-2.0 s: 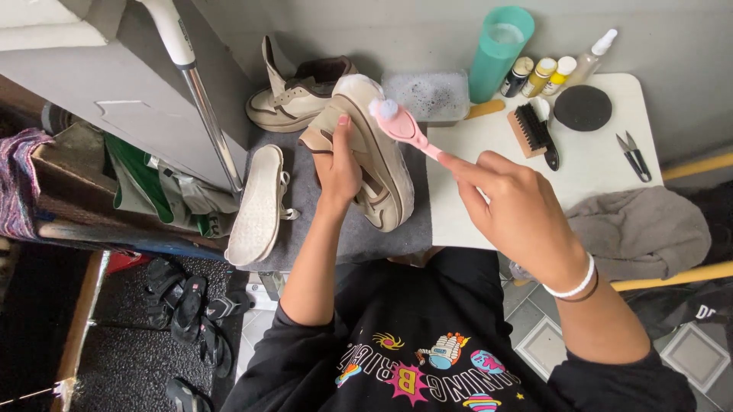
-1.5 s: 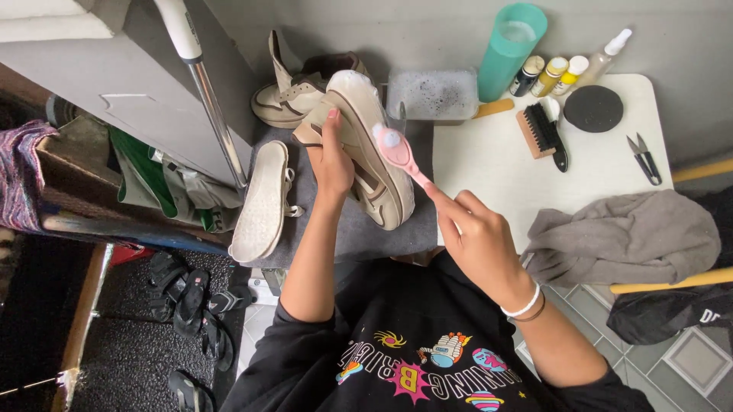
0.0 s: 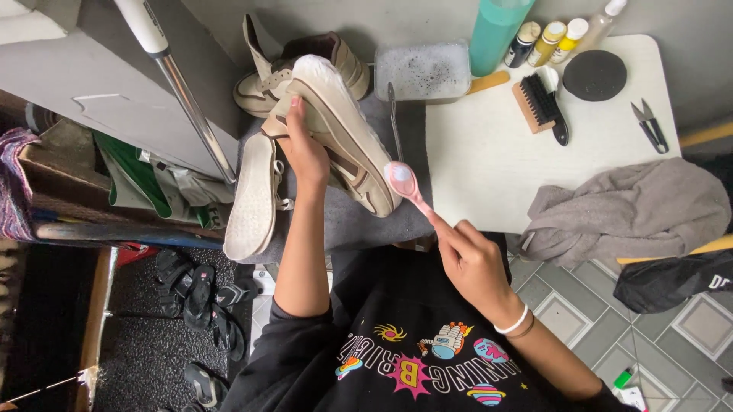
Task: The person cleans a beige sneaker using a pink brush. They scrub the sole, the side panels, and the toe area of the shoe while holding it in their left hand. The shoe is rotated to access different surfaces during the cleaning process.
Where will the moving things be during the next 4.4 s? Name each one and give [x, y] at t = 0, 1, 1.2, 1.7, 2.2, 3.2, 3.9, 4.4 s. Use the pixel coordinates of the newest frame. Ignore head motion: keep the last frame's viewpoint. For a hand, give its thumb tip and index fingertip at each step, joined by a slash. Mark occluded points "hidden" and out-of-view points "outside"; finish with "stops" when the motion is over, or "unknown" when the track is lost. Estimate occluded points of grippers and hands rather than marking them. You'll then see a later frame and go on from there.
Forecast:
beige sneaker: [340, 135] [333, 137] [334, 137] [329, 137] [332, 138] [352, 136] [348, 140] [339, 150]
pink brush: [418, 199] [416, 196] [419, 226] [417, 222] [414, 203] [391, 137] [415, 204] [389, 168]
left hand: [303, 107]/[303, 97] [278, 89]/[271, 97] [278, 91]/[270, 104] [271, 91]/[264, 105] [277, 86]/[268, 101] [310, 97]/[300, 81] [295, 118]/[314, 124] [279, 91]/[297, 106]
right hand: [445, 233]/[429, 212] [434, 226]/[423, 205] [436, 254]/[425, 234] [435, 249]/[424, 230] [437, 233]/[424, 213] [417, 166]/[400, 142] [439, 231]/[426, 210] [415, 195]/[400, 175]

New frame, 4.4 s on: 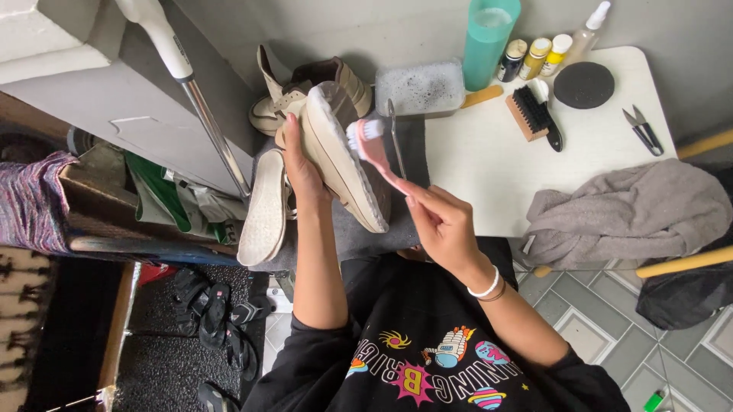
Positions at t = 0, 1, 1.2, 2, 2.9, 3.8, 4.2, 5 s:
beige sneaker: [341, 158] [337, 161] [350, 160] [366, 155] [359, 151] [350, 153] [364, 151] [355, 147]
pink brush: [387, 172] [382, 187] [370, 130] [397, 147] [404, 191] [407, 208] [382, 133] [406, 184]
left hand: [288, 106]/[304, 120] [292, 108]/[306, 119] [301, 115]/[315, 117] [329, 103]/[326, 101] [312, 102]/[305, 100] [303, 96]/[299, 102] [322, 110]/[324, 99] [312, 108]/[312, 97]
right hand: [412, 196]/[397, 178] [404, 209]/[389, 193] [396, 163]/[378, 143] [428, 182]/[410, 161] [433, 224]/[412, 204] [436, 239]/[415, 218] [421, 173]/[397, 148] [437, 216]/[417, 195]

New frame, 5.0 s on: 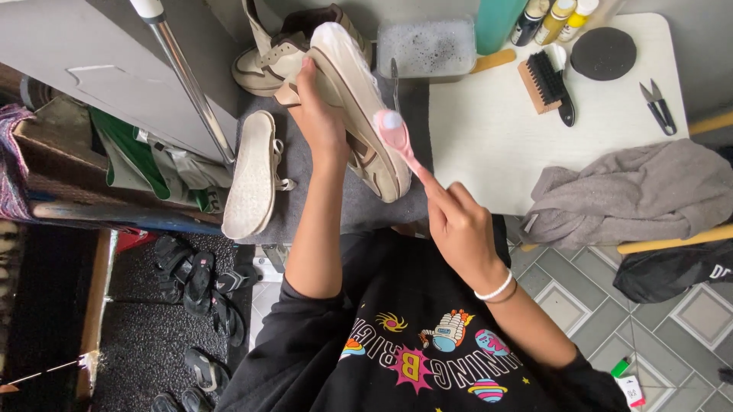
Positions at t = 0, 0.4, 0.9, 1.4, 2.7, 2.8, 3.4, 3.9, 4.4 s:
pink brush: [409, 157] [426, 188] [424, 181] [423, 188] [402, 142] [411, 166] [427, 224] [421, 173] [373, 65]
left hand: [307, 64]/[307, 51] [300, 59]/[312, 67] [289, 65]/[305, 73] [285, 68]/[296, 72] [297, 67]/[306, 57] [296, 67]/[305, 56] [292, 68]/[312, 74] [297, 66]/[311, 59] [307, 70]/[307, 54]
right hand: [440, 192]/[422, 169] [449, 221]/[436, 199] [443, 212]/[434, 190] [440, 219]/[432, 197] [437, 176]/[412, 149] [442, 197]/[422, 173] [447, 253]/[441, 233] [443, 201]/[431, 179] [414, 100]/[384, 71]

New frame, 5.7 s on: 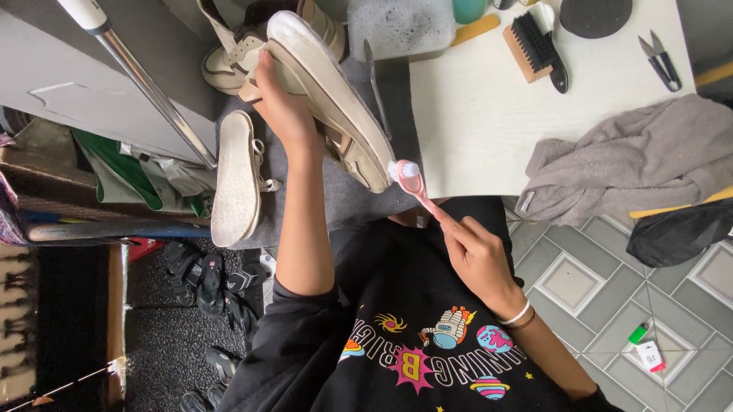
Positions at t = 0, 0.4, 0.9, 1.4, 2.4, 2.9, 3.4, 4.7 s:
beige sneaker: [326, 103] [335, 103] [361, 109] [341, 103] [334, 101] [351, 105] [343, 105] [335, 103]
pink brush: [425, 201] [423, 176] [380, 63] [407, 148] [425, 203] [403, 116] [402, 142] [424, 202]
left hand: [263, 58]/[281, 57] [276, 60]/[278, 47] [317, 56]/[312, 39] [284, 55]/[282, 38] [273, 54]/[280, 42] [299, 56]/[305, 42] [286, 56]/[288, 40] [276, 56]/[282, 39]
right hand: [450, 226]/[435, 207] [450, 204]/[435, 186] [432, 103]/[399, 82] [441, 178]/[419, 156] [449, 230]/[433, 209] [440, 149]/[418, 128] [437, 173]/[412, 150] [447, 228]/[434, 209]

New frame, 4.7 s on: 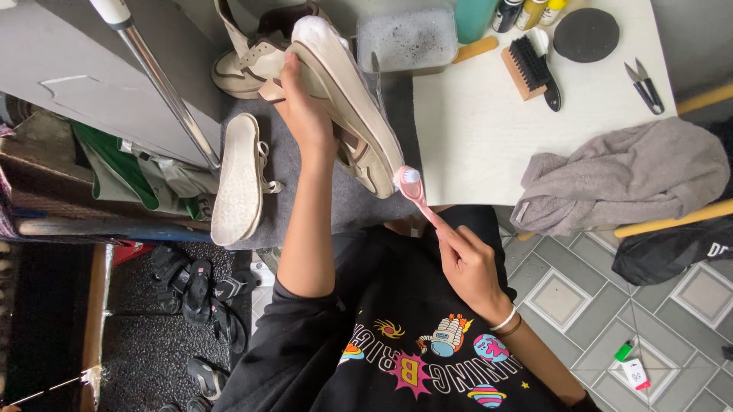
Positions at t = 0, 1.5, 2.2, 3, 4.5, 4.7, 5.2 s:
beige sneaker: [342, 109] [353, 104] [340, 112] [326, 105] [321, 106] [320, 105] [330, 104]
pink brush: [424, 207] [429, 208] [453, 79] [445, 50] [435, 61] [434, 56] [342, 45]
left hand: [290, 60]/[295, 46] [304, 55]/[299, 40] [285, 72]/[284, 54] [264, 75]/[264, 68] [266, 59]/[259, 59] [264, 56]/[261, 58] [273, 63]/[279, 51]
right hand: [444, 234]/[433, 214] [450, 234]/[436, 212] [477, 108]/[463, 89] [465, 61]/[448, 56] [450, 92]/[444, 74] [451, 87]/[444, 67] [390, 71]/[360, 51]

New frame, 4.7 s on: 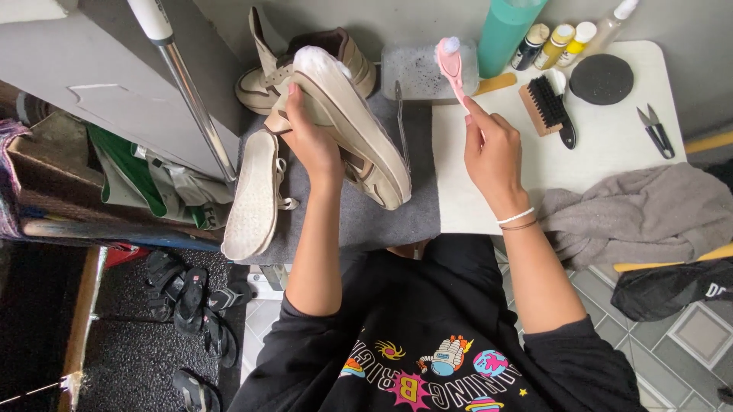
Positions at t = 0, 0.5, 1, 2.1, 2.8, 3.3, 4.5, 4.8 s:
beige sneaker: [347, 128] [357, 128] [357, 128] [368, 125] [368, 119] [361, 120] [359, 123] [375, 123]
pink brush: [458, 88] [381, 75] [394, 117] [429, 171] [430, 189] [436, 221] [430, 188] [419, 118]
left hand: [301, 79]/[293, 79] [308, 86]/[312, 74] [304, 84]/[309, 73] [322, 79]/[328, 71] [322, 73]/[333, 70] [314, 70]/[324, 63] [310, 75]/[317, 68] [332, 75]/[340, 79]
right hand: [473, 119]/[468, 99] [424, 103]/[397, 82] [431, 145]/[407, 124] [463, 205]/[440, 178] [456, 221]/[441, 198] [463, 252]/[447, 230] [456, 221]/[440, 196] [455, 158]/[433, 130]

